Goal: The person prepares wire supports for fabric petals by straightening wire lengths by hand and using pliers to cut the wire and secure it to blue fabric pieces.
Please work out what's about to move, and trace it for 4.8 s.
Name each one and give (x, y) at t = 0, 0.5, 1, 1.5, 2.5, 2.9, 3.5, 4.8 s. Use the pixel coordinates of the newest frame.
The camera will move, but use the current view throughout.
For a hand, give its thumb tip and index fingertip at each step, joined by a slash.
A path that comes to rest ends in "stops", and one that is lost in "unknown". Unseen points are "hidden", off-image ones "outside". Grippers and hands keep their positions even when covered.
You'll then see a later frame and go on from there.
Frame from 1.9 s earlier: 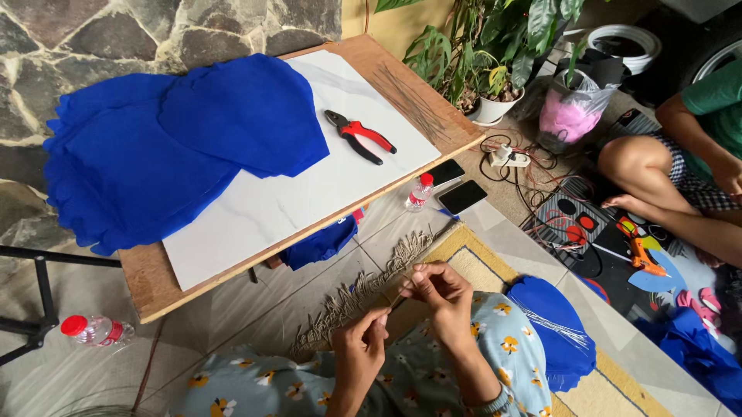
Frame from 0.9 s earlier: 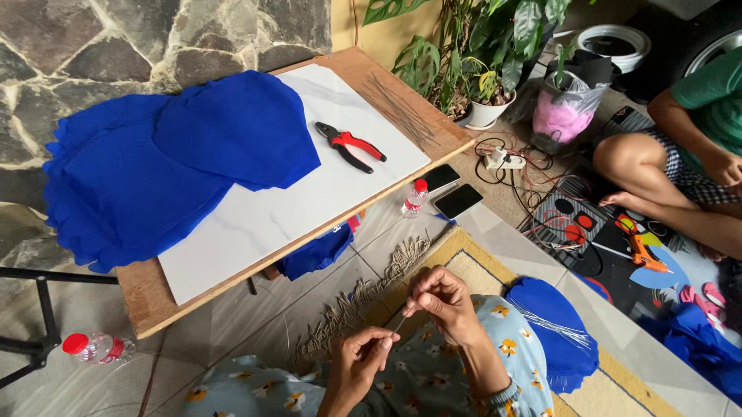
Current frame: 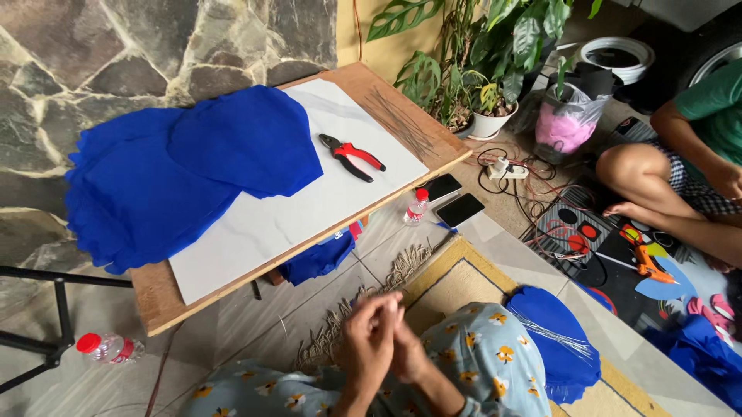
thin silver wire strands: (367, 260) (347, 215) (299, 249) (332, 324) (301, 271) (306, 262) (262, 271) (271, 290)
left hand: (391, 303)/(400, 297) (374, 245)/(374, 246) (332, 272)/(332, 268) (314, 307)/(312, 300) (338, 299)/(343, 281) (390, 290)/(393, 281) (328, 276)/(332, 276) (335, 286)/(340, 288)
right hand: (399, 311)/(364, 316) (402, 309)/(406, 298) (373, 316)/(377, 321) (352, 341)/(353, 347) (368, 320)/(368, 327) (396, 286)/(395, 291) (367, 313)/(367, 295) (394, 283)/(363, 272)

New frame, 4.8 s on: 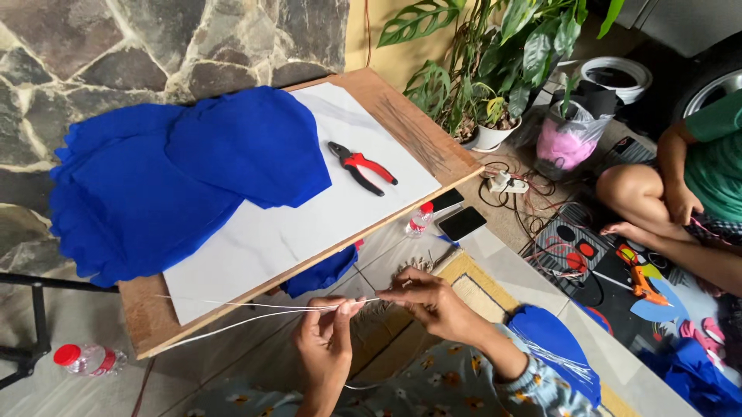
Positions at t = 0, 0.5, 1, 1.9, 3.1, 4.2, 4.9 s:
red and black pliers: (356, 163) (356, 163) (350, 161) (362, 365) (354, 346) stops
thin silver wire strands: (276, 308) (240, 333) (245, 328) (256, 347) (258, 360) stops
left hand: (345, 307)/(350, 308) (311, 330)/(314, 329) (311, 331)/(316, 340) (315, 329)/(317, 331) (323, 331)/(327, 329) (327, 332)/(330, 334) (326, 331)/(329, 334)
right hand: (406, 303)/(375, 292) (353, 305)/(342, 288) (348, 171)/(366, 169) (361, 391)/(357, 383) (355, 371)/(350, 367) (360, 359)/(361, 366) (356, 367)/(354, 365)

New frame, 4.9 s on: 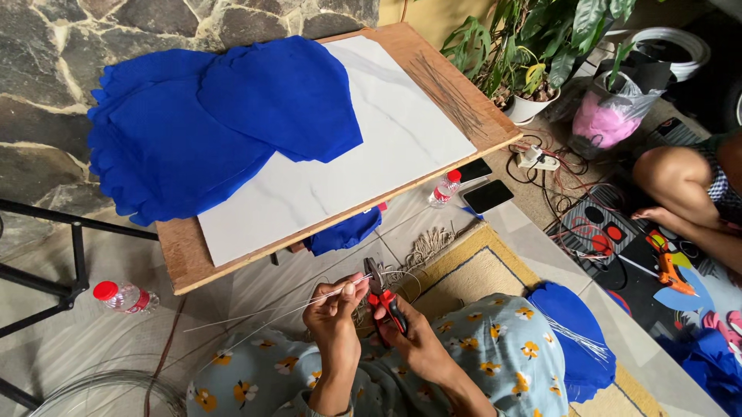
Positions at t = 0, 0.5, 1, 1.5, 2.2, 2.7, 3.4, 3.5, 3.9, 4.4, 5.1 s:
right hand: (380, 321)/(378, 320) (382, 319)/(382, 322) (380, 319)/(377, 313) (381, 320)/(383, 317) (389, 312)/(378, 317) (392, 310)/(388, 323) (391, 308)/(383, 307) (387, 306)/(381, 306) (387, 307)/(378, 304) (389, 305)/(393, 321) (387, 306)/(383, 311)

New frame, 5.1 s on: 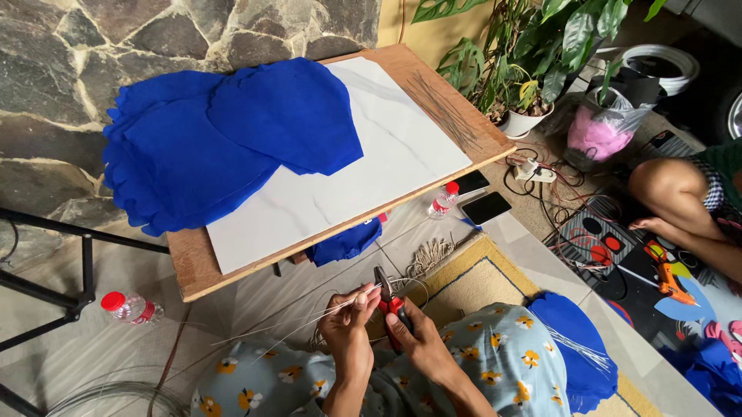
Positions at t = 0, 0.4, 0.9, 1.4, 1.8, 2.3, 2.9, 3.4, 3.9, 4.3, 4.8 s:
right hand: (387, 315)/(384, 321) (390, 312)/(398, 318) (382, 323)/(390, 331) (383, 329)/(392, 328) (382, 321)/(387, 319) (387, 317)/(394, 324) (383, 320)/(380, 323) (383, 322)/(381, 323) (389, 309)/(376, 320) (387, 308)/(384, 331) (384, 316)/(389, 336)

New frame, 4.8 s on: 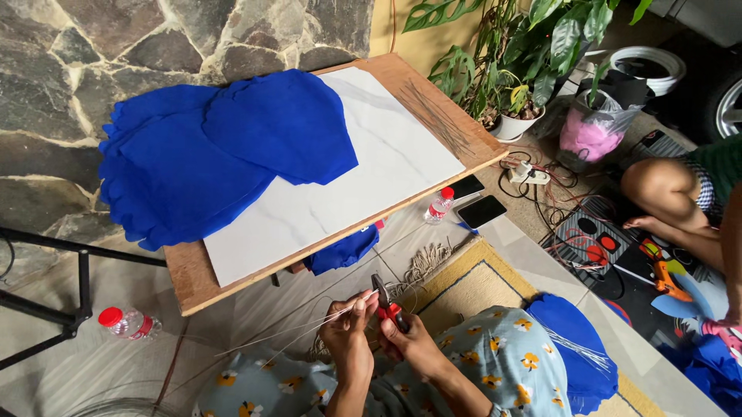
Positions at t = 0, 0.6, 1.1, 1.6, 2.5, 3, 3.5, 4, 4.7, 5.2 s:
red and black pliers: (388, 313) (399, 320) (408, 322) (423, 326) (394, 342) (434, 298) (387, 148) (379, 145) stops
thin silver wire strands: (304, 329) (322, 326) (334, 353) (316, 301) (349, 266) (353, 247) (367, 246) (351, 236) (429, 139) (411, 96)
left hand: (362, 300)/(365, 302) (369, 306)/(375, 303) (384, 318)/(386, 319) (377, 305)/(383, 310) (399, 318)/(394, 305) (389, 308)/(397, 303) (395, 310)/(401, 306) (389, 305)/(398, 306) (404, 310)/(407, 306) (407, 300)/(406, 314)
right hand: (382, 321)/(388, 341) (395, 326)/(399, 348) (403, 329)/(409, 352) (423, 331)/(421, 346) (401, 348)/(363, 365) (445, 290)/(417, 324) (375, 156)/(393, 150) (375, 248)/(372, 247) (446, 154)/(434, 152) (425, 108)/(425, 107)

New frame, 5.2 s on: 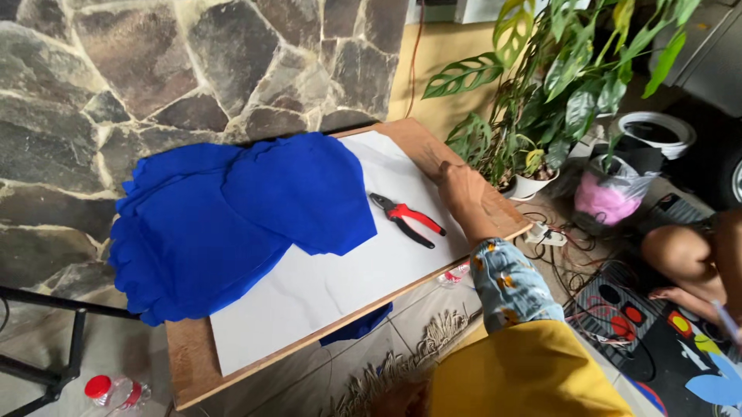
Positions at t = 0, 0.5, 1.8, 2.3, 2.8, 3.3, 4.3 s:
thin silver wire strands: (431, 162) (430, 163) (400, 349) (420, 371) (423, 377) (417, 365) (435, 399)
left hand: (425, 386)/(424, 405) (428, 395)/(431, 383) (393, 392)/(402, 378) (408, 414)/(416, 397) outside/(422, 405) outside/(430, 413) outside
right hand: (445, 175)/(446, 173) (442, 169)/(440, 169) (468, 394)/(440, 371) (412, 409)/outside (438, 376)/(428, 374) (431, 394)/(420, 380) (442, 399)/(444, 393)

